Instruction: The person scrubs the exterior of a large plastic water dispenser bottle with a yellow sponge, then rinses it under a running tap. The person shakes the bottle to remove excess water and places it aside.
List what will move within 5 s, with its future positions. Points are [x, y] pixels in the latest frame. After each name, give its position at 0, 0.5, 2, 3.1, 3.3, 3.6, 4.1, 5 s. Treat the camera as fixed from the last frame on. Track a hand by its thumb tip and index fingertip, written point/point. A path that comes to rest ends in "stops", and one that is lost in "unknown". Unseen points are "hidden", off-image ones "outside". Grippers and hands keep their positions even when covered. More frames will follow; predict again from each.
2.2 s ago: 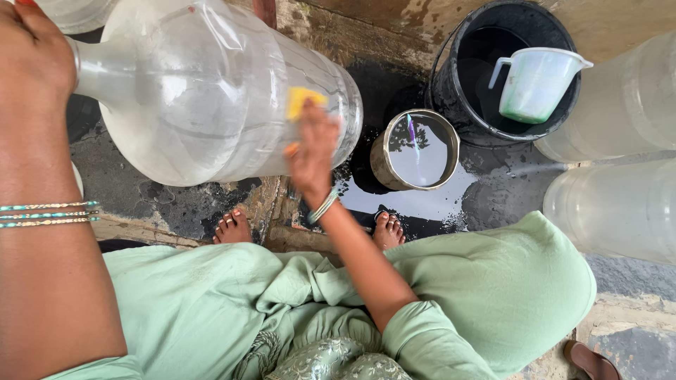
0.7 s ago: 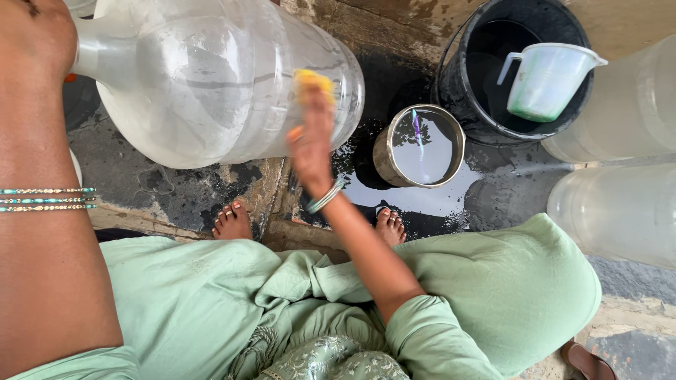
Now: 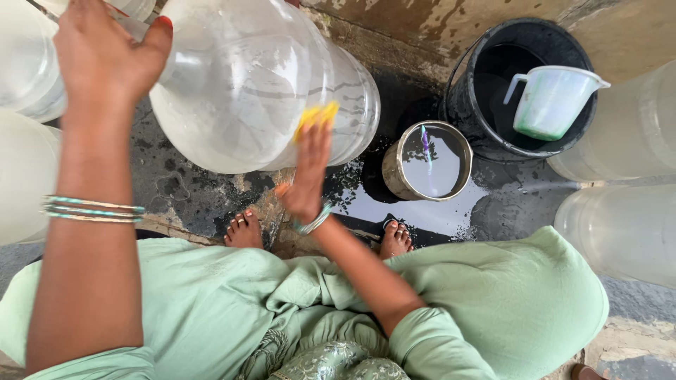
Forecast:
large clear plastic water bottle: [264, 87] [265, 76] [266, 73] [271, 69] [274, 68] [263, 58] [247, 62] [251, 70]
yellow sponge: [317, 117] [331, 38] hidden hidden [309, 142] [307, 121] [330, 62] [306, 111]
left hand: [160, 30]/[120, 4] [210, 29]/outside [257, 1]/outside outside outside outside [124, 9]/outside [121, 19]/[127, 16]
right hand: [284, 183]/[309, 132] [368, 90]/[349, 36] [193, 153]/[198, 99] [221, 167]/[214, 130] [291, 181]/[283, 153] [273, 180]/[294, 133] [314, 113]/[333, 67] [284, 174]/[304, 127]

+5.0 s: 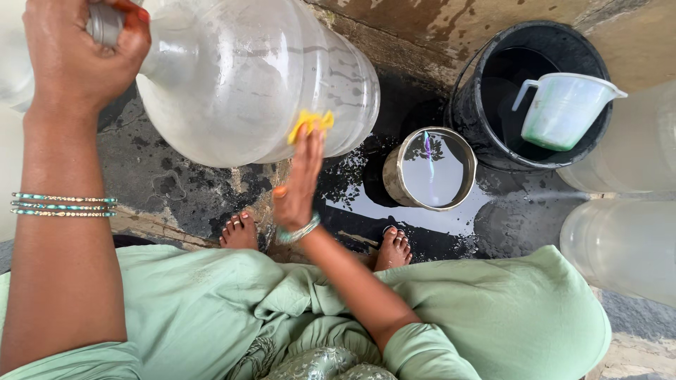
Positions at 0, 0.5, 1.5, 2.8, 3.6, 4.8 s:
large clear plastic water bottle: [254, 82] [249, 89] [241, 96] [244, 86] [256, 72] [266, 69]
yellow sponge: [311, 123] [338, 122] [376, 119] [341, 112] [297, 147] [267, 154]
left hand: [118, 32]/[123, 29] [103, 36]/[104, 33] [79, 32]/[80, 26] [83, 13]/[81, 10] [143, 18]/outside [193, 11]/outside
right hand: [285, 188]/[308, 139] [400, 125]/[365, 116] [359, 130]/[376, 114] [328, 148]/[337, 113] [249, 194]/[283, 140] [218, 210]/[245, 156]

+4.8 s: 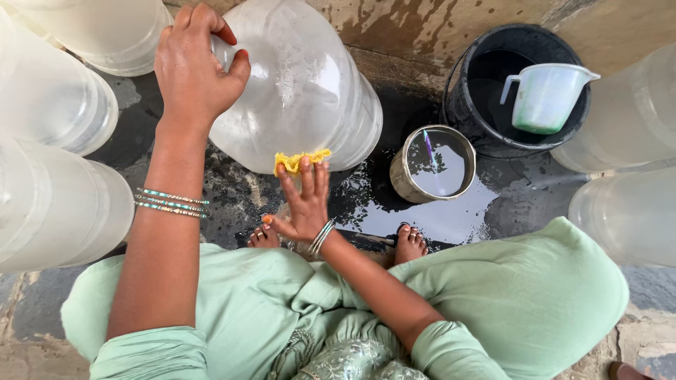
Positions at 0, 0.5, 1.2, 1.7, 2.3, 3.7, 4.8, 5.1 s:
large clear plastic water bottle: [294, 93] [301, 84] [301, 104] [266, 114] [249, 123] [250, 132] [275, 115] [273, 115]
yellow sponge: [301, 160] [304, 100] [375, 137] [373, 136] [381, 138] [385, 141] [309, 124] [386, 121]
left hand: [236, 59]/[223, 47] [252, 57]/[234, 43] [246, 84]/[227, 77] [169, 100]/[162, 96] [142, 104]/[130, 101] [123, 96]/[115, 94] [172, 80]/[150, 79] [169, 81]/[150, 79]
right hand: [267, 213]/[285, 164] [277, 169]/[291, 119] [360, 155]/[376, 130] [363, 146]/[371, 128] [387, 145]/[375, 135] [382, 144]/[387, 139] [297, 166]/[317, 128] [375, 126]/[391, 117]

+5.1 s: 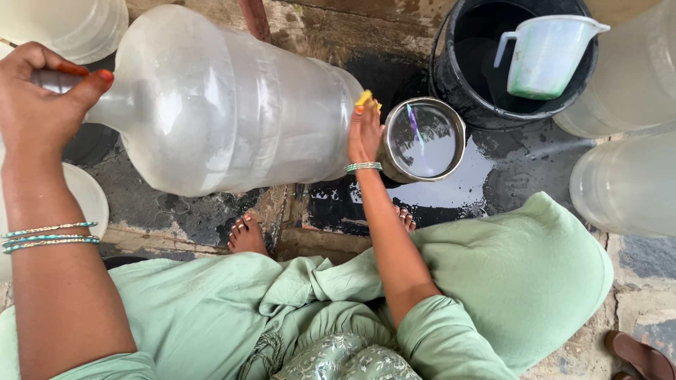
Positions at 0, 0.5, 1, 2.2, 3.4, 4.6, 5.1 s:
large clear plastic water bottle: [232, 108] [227, 107] [237, 107] [241, 108] [243, 115] [255, 139] [252, 136]
yellow sponge: [367, 101] [308, 116] [248, 163] [360, 110] [374, 92] [368, 103] [355, 103]
left hand: [101, 79]/[77, 78] [96, 84]/[74, 80] [119, 79]/[95, 76] [127, 97]/[105, 97] [133, 107]/[115, 103] [157, 88]/[127, 79] [391, 187]/[384, 167]
right hand: [354, 109]/[373, 96] [290, 151]/[310, 109] [225, 231]/[236, 171] [350, 126]/[362, 100] [373, 106]/[373, 84] [345, 116]/[371, 95] [331, 118]/[361, 95]

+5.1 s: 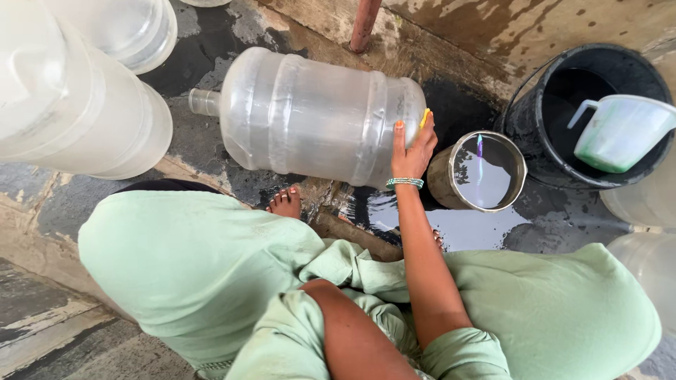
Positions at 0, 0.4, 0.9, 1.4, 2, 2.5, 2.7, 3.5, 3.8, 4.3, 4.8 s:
large clear plastic water bottle: [317, 118] [313, 120] [308, 119] [299, 112] [310, 97] [311, 98] [311, 101] [311, 102] [310, 99] stops
yellow sponge: [425, 118] [400, 114] [368, 159] [381, 170] hidden hidden hidden hidden hidden [398, 66] [407, 131]
left hand: [433, 207]/[432, 186] [412, 151]/[413, 135] [356, 103]/[354, 86] [349, 89]/[347, 74] [356, 84]/[350, 67] [356, 83]/[350, 67] [354, 84]/[348, 70] [355, 85]/[348, 71] [357, 86]/[351, 71] [359, 87]/[353, 69] [361, 84]/[355, 67]
right hand: [397, 125]/[431, 112] [390, 136]/[395, 109] [343, 188]/[360, 161] [353, 191]/[378, 161] [404, 134]/[380, 136] [410, 126]/[381, 126] [421, 128]/[381, 131] [432, 133]/[386, 140] [423, 97]/[384, 105] [439, 48]/[402, 58] [378, 160]/[398, 127]

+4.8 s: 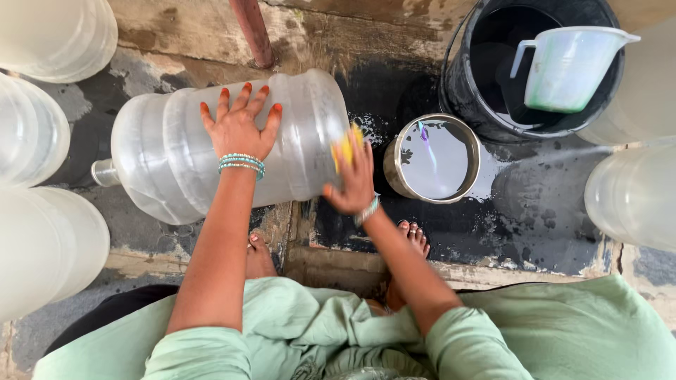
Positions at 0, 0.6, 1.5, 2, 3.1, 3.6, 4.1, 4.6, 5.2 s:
large clear plastic water bottle: [229, 146] [226, 176] [268, 190] [283, 188] [282, 166] [272, 170] [275, 164] stops
yellow sponge: [348, 146] [304, 104] [335, 130] [243, 152] [263, 146] [360, 123] [356, 135] [344, 138] [201, 124]
left hand: [277, 112]/[265, 93] [277, 156]/[266, 134] [204, 169]/[182, 154] [196, 174]/[197, 149] [200, 168]/[191, 149] [202, 171]/[187, 149] [199, 165]/[185, 143] [197, 159]/[182, 138] [195, 161]/[184, 140]
right hand: [327, 188]/[336, 145] [305, 112]/[302, 110] [313, 162]/[325, 116] [238, 180]/[251, 154] [247, 191]/[242, 162] [326, 150]/[352, 112] [333, 168]/[353, 132] [322, 169]/[336, 133] [192, 148]/[186, 129]

